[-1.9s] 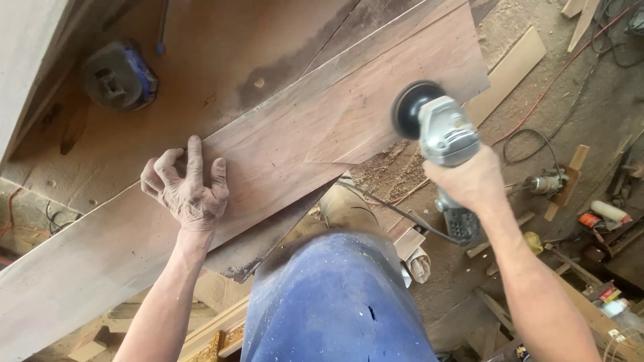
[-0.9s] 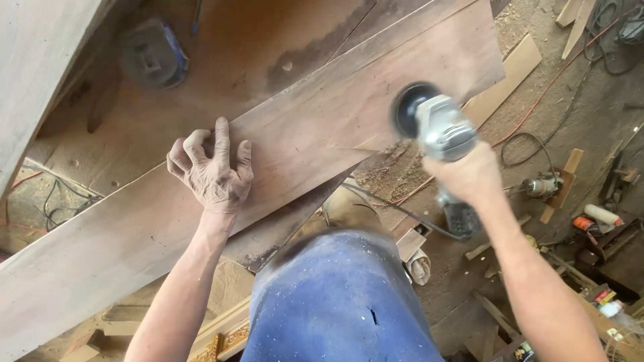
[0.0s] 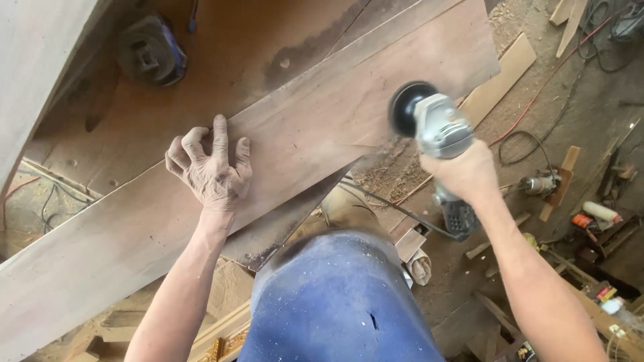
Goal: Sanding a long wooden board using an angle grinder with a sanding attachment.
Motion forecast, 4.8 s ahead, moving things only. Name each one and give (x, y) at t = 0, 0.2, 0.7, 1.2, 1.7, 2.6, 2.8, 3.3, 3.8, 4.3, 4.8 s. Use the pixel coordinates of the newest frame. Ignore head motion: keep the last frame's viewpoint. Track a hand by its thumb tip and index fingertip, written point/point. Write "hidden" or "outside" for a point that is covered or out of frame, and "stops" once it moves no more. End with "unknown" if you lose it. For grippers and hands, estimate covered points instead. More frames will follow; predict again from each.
silver angle grinder with sanding disc: (443, 147) (409, 167) (502, 108) (530, 93) (475, 125) (418, 161) (439, 148) (410, 169) (456, 140) (511, 28) (486, 29)
right hand: (405, 169)/(428, 164) (388, 182)/(412, 171) (478, 126)/(487, 114) (509, 107)/(514, 95) (453, 142)/(467, 134) (397, 179)/(421, 168) (402, 172)/(429, 165) (389, 185)/(414, 178) (430, 157)/(455, 148) (489, 50)/(494, 39) (463, 54)/(468, 39)

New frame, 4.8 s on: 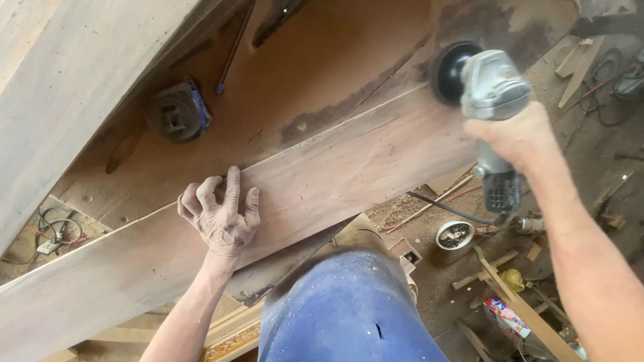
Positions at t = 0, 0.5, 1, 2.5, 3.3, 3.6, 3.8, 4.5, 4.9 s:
silver angle grinder with sanding disc: (493, 116) (371, 160) (501, 121) (337, 177) (519, 99) (448, 130) (382, 158) (415, 152) (518, 108)
long wooden board: (252, 207) (249, 209) (254, 206) (237, 221) (247, 215) (238, 216) (229, 223) (225, 230) (241, 224)
left hand: (253, 187)/(236, 171) (255, 188)/(233, 169) (254, 186)/(236, 169) (241, 190)/(224, 174) (242, 186)/(231, 175) (240, 189)/(228, 176) (234, 195)/(219, 178) (185, 214)/(168, 204) (180, 214)/(171, 203)
right hand: (470, 136)/(476, 119) (355, 191)/(382, 167) (474, 137)/(486, 124) (322, 209)/(353, 181) (490, 124)/(500, 107) (425, 151)/(441, 138) (356, 189)/(388, 168) (391, 183)/(415, 164) (498, 123)/(504, 117)

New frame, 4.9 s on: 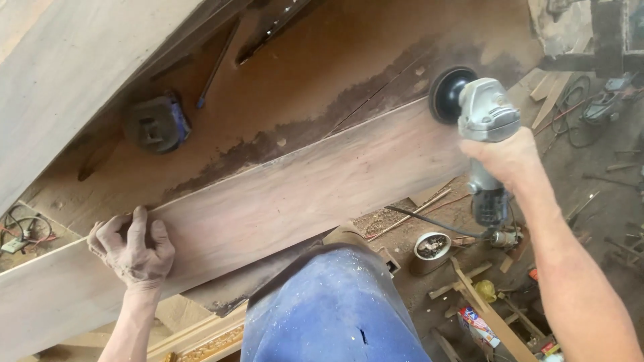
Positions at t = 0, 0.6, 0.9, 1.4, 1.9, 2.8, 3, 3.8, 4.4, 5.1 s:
silver angle grinder with sanding disc: (485, 133) (482, 136) (361, 177) (206, 222) (299, 190) (372, 201) (347, 217) (213, 253) (370, 191) (207, 252)
long wooden board: (216, 231) (217, 234) (186, 241) (117, 270) (144, 258) (171, 247) (153, 255) (116, 275) (154, 255) (101, 279)
left hand: (154, 220)/(145, 209) (153, 222)/(146, 210) (146, 225)/(134, 212) (108, 246)/(96, 230) (132, 237)/(115, 224) (137, 238)/(125, 222) (134, 241)/(122, 224) (97, 244)/(92, 218) (97, 232)/(92, 236) (80, 245)/(75, 232)
right hand: (466, 146)/(473, 140) (458, 148)/(471, 137) (337, 199)/(361, 188) (193, 255)/(233, 224) (272, 220)/(307, 196) (352, 219)/(372, 206) (318, 239)/(351, 219) (207, 285)/(245, 249) (348, 213)/(364, 196) (195, 288)/(234, 257)

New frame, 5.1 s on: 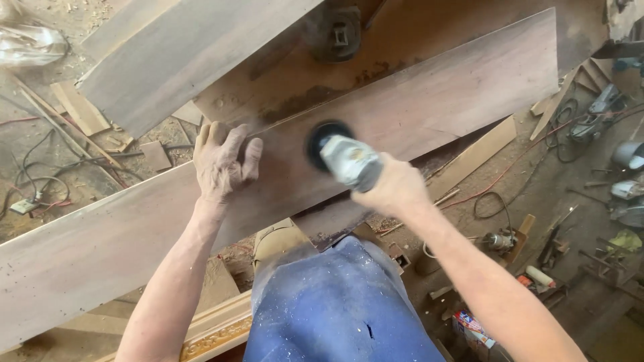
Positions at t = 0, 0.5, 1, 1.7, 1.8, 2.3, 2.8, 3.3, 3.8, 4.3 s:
silver angle grinder with sanding disc: (354, 167) (506, 130) (384, 175) (539, 144) (516, 145) (496, 133) (384, 194) (496, 150) (573, 108) (549, 169)
long wooden board: (267, 177) (297, 165) (287, 168) (310, 162) (309, 155) (309, 153) (295, 158) (299, 160) (302, 162) (339, 140)
left hand: (258, 140)/(252, 127) (272, 141)/(263, 130) (273, 143)/(263, 128) (274, 134)/(264, 132) (270, 134)/(261, 132) (268, 132)/(262, 131) (266, 131)/(258, 132) (260, 135)/(257, 132) (256, 133)/(249, 133) (390, 94)/(395, 69)
right hand: (346, 196)/(373, 177) (484, 144)/(491, 138) (374, 201)/(397, 186) (517, 154)/(523, 147) (500, 162)/(504, 151) (484, 156)/(490, 149) (386, 219)/(403, 198) (482, 169)/(489, 161) (554, 119)/(556, 116) (523, 195)/(537, 185)

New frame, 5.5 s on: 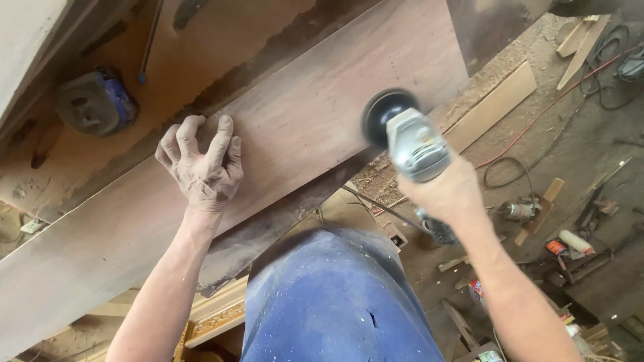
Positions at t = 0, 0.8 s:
silver angle grinder with sanding disc: (417, 159) (489, 130)
right hand: (393, 182)/(421, 167) (460, 149)/(484, 138)

